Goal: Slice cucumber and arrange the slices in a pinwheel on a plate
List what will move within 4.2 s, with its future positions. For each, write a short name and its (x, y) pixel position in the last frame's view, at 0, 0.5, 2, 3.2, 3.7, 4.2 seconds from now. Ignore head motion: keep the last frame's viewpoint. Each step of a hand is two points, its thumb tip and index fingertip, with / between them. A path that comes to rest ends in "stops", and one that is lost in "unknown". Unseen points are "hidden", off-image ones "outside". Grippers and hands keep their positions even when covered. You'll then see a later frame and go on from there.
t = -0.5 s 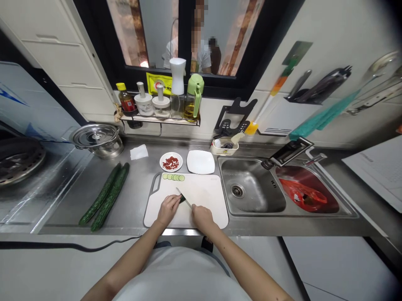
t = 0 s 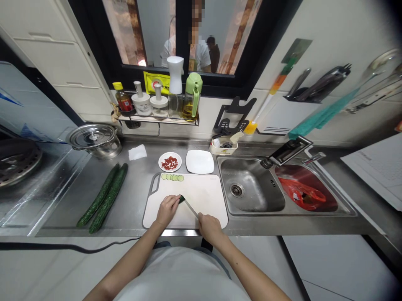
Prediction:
kitchen knife with black handle: (192, 208) (196, 205) (209, 204) (204, 197) (201, 195) (197, 196)
left hand: (178, 201)/(181, 196) (177, 200)/(179, 194) (181, 181)/(181, 181) (179, 178)/(179, 177) (174, 197)/(175, 197) (177, 199)/(180, 196)
right hand: (203, 220)/(200, 219) (203, 215)/(203, 212) (216, 214)/(215, 203) (213, 210)/(211, 205) (208, 205)/(208, 202) (203, 205)/(202, 205)

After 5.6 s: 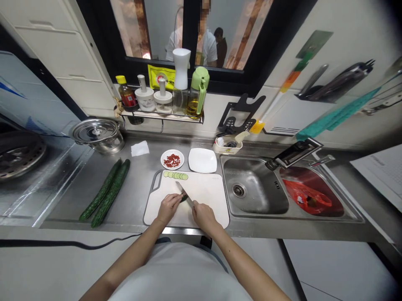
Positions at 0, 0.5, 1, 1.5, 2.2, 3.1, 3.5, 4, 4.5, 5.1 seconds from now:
kitchen knife with black handle: (187, 196) (191, 205) (189, 201) (186, 199) (185, 197) (187, 200) (182, 193) (187, 201) (186, 198) (181, 192)
right hand: (196, 208)/(194, 207) (201, 218)/(199, 217) (197, 212)/(195, 211) (195, 210)/(193, 208) (193, 207)/(191, 206) (194, 210)/(193, 209) (191, 204)/(189, 203) (195, 212)/(193, 211) (193, 208)/(191, 207) (188, 200)/(186, 198)

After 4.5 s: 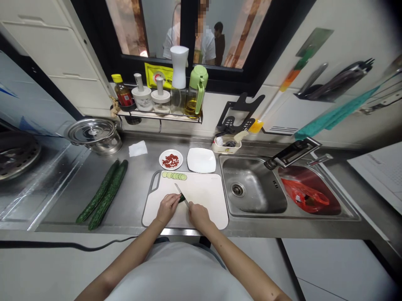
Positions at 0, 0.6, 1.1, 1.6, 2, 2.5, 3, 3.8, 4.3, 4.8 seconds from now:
kitchen knife with black handle: (185, 199) (180, 193) (186, 202) (184, 197) (179, 191) (184, 198) (189, 207) (196, 204) (202, 203) (206, 206)
left hand: (178, 199)/(182, 195) (178, 200)/(181, 196) (178, 200)/(181, 196) (178, 199)/(181, 196) (178, 199)/(181, 196) (178, 200)/(181, 196) (178, 200)/(181, 196) (178, 198)/(181, 196) (182, 191)/(183, 185) (193, 196)/(194, 195)
right hand: (192, 208)/(190, 207) (187, 200)/(185, 199) (195, 214)/(193, 212) (192, 208)/(190, 206) (188, 201)/(185, 199) (193, 208)/(190, 206) (200, 220)/(197, 217) (208, 215)/(205, 212) (212, 211)/(207, 199) (214, 213)/(209, 201)

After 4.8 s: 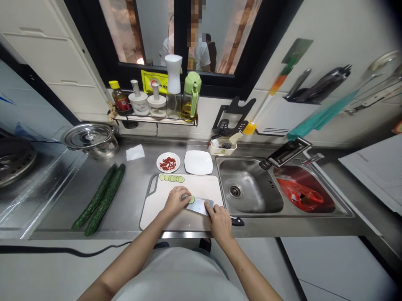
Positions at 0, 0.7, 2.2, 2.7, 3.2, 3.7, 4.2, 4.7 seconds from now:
kitchen knife with black handle: (203, 207) (202, 200) (202, 193) stops
short dark green cucumber end piece: hidden (176, 203) (176, 201) (142, 180) (144, 180) stops
round cucumber slice: (191, 199) (183, 180) stops
left hand: (191, 197)/(191, 196) (181, 180)/(182, 178) (176, 205)/(178, 196) (145, 182)/(141, 176) (146, 183)/(142, 177) (154, 184)/(149, 176) (182, 181)/(183, 175) (182, 181)/(183, 177)
right hand: (211, 214)/(206, 203) (210, 211)/(209, 211) (207, 202)/(206, 206) stops

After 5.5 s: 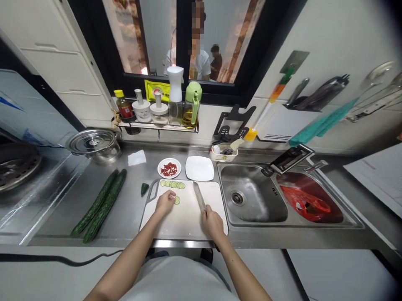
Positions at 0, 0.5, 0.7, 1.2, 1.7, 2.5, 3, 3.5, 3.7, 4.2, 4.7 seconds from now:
kitchen knife with black handle: (200, 199) (194, 209) (194, 213) (193, 215) (191, 214) (188, 210) (188, 209) (188, 209) (187, 209) (190, 213) (187, 209)
right hand: (205, 211)/(206, 210) (202, 216)/(203, 218) (203, 220)/(203, 222) (202, 222)/(203, 224) (204, 224)/(201, 224) (199, 218)/(197, 218) (200, 217)/(197, 217) (200, 218)/(197, 218) (200, 217)/(196, 217) (203, 223)/(200, 222) (200, 218)/(197, 216)

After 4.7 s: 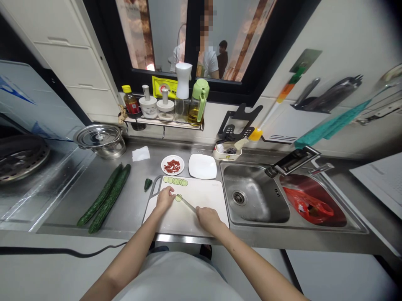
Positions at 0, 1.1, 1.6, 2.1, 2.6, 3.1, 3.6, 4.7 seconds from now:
kitchen knife with black handle: (190, 206) (202, 208) (202, 208) (202, 208) (203, 206) (204, 207) (203, 207) (196, 214)
round cucumber slice: (185, 182) (185, 182) (185, 182) (185, 182) (185, 182) (185, 183) (182, 194) (182, 201)
round cucumber slice: (178, 197) (179, 197) (168, 188) stops
left hand: (174, 195)/(173, 191) (176, 197)/(177, 195) (165, 188)/(166, 186) (163, 187)/(165, 188) (180, 185)/(179, 181) (183, 183)/(186, 180) (179, 192)/(180, 189) (176, 198)/(176, 196)
right hand: (203, 215)/(199, 213) (209, 218)/(209, 219) (209, 217)/(209, 218) (209, 217)/(208, 218) (210, 216)/(210, 219) (211, 216)/(211, 220) (210, 217)/(210, 219) (206, 223)/(207, 225)

